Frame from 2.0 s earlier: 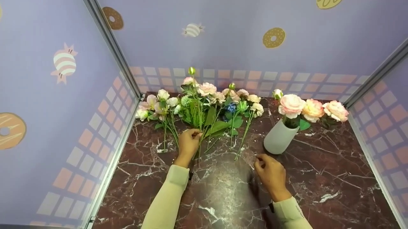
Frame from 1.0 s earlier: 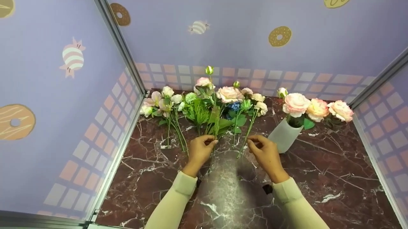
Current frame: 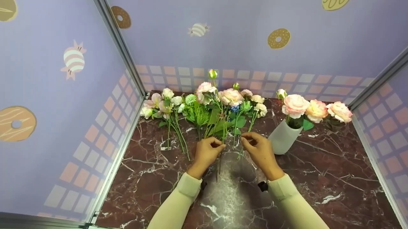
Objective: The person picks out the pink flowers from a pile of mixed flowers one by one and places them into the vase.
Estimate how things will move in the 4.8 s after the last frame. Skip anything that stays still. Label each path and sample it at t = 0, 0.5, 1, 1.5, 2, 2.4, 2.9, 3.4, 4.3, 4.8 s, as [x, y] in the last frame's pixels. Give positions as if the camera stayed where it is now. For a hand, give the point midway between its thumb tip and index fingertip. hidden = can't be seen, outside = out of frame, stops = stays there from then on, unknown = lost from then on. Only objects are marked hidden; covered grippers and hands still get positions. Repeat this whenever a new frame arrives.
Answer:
pink and cream rose stem with bud: [222, 109] [233, 111] [236, 111] [237, 111] [241, 112] [242, 113] [253, 110] [307, 89] [327, 95] [328, 107]
left hand: [222, 143] [229, 145] [231, 146] [232, 148] [236, 149] [236, 149] [239, 148] [234, 146] [230, 147] [230, 148]
right hand: [238, 135] [236, 130] [235, 129] [239, 124] [241, 128] [241, 129] [251, 129] [298, 109] [315, 109] [313, 119]

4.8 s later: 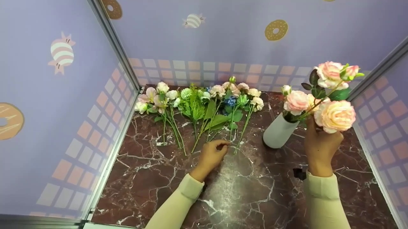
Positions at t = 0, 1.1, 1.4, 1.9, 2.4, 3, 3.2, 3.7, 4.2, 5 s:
pink and cream rose stem with bud: [326, 101] [316, 106] stops
left hand: [226, 142] [221, 141] [220, 142] [215, 138] [208, 127] [208, 129] [207, 130] [211, 126] [212, 124] [214, 127]
right hand: [310, 113] [299, 118] [298, 118] [295, 121] [281, 133] [263, 144] [260, 147] [257, 150] [256, 153] [254, 153]

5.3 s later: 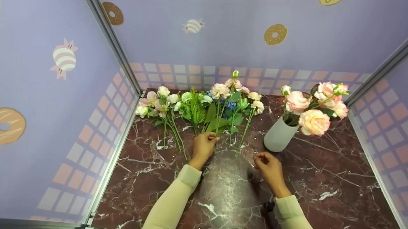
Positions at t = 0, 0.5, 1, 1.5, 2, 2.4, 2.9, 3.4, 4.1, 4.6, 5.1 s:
peach-pink rose stem with bud: [223, 104] [225, 107] [230, 109] [239, 112] [246, 115] [248, 114] [250, 114] [281, 105] [318, 95] [303, 112] [286, 116]
left hand: [217, 134] [219, 140] [224, 144] [230, 150] [235, 154] [237, 155] [237, 154] [234, 148] [229, 147] stops
right hand: [253, 155] [249, 150] [244, 133] [241, 126] [243, 123] [244, 124] [245, 125] [269, 113] [306, 94] [297, 110] [283, 118]

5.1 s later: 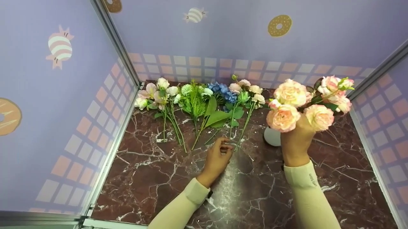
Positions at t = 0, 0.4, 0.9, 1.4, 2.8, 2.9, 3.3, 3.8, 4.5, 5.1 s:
left hand: [229, 143] [228, 143] [226, 143] [224, 135] [227, 131] [228, 131] [230, 130] [231, 132] [233, 136] [230, 141]
right hand: [286, 112] [283, 113] [282, 108] [282, 109] [260, 143] [260, 144] [259, 145] [257, 146] [256, 145] [256, 142]

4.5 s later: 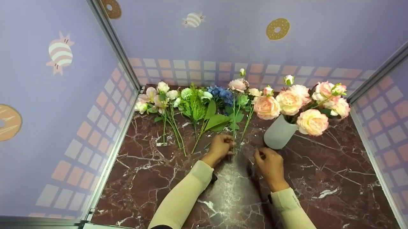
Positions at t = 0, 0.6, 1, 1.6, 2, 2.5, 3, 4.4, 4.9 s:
light pink rose stem with bud: [237, 99] [232, 101] [230, 102] [232, 102] [240, 103] [249, 107] [255, 112] hidden [307, 109]
left hand: [233, 140] [230, 144] [231, 147] [235, 149] [238, 152] [240, 154] stops
right hand: [255, 149] [255, 145] [254, 139] [246, 127] [247, 118] [254, 113] [257, 117] unknown

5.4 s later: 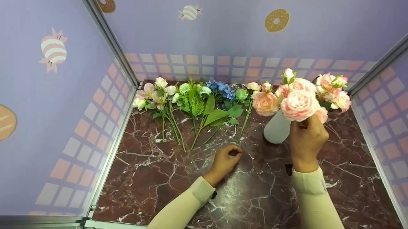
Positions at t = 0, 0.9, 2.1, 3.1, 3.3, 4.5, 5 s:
pale peach rose stem with bud: [251, 102] [251, 102] [251, 102] [248, 101] [247, 101] [239, 92] [241, 90]
left hand: [239, 150] [238, 150] [234, 136] [232, 133] [231, 134] [232, 132] [235, 133]
right hand: [299, 113] [292, 120] [281, 129] [272, 138] [272, 139] [265, 141] [264, 136]

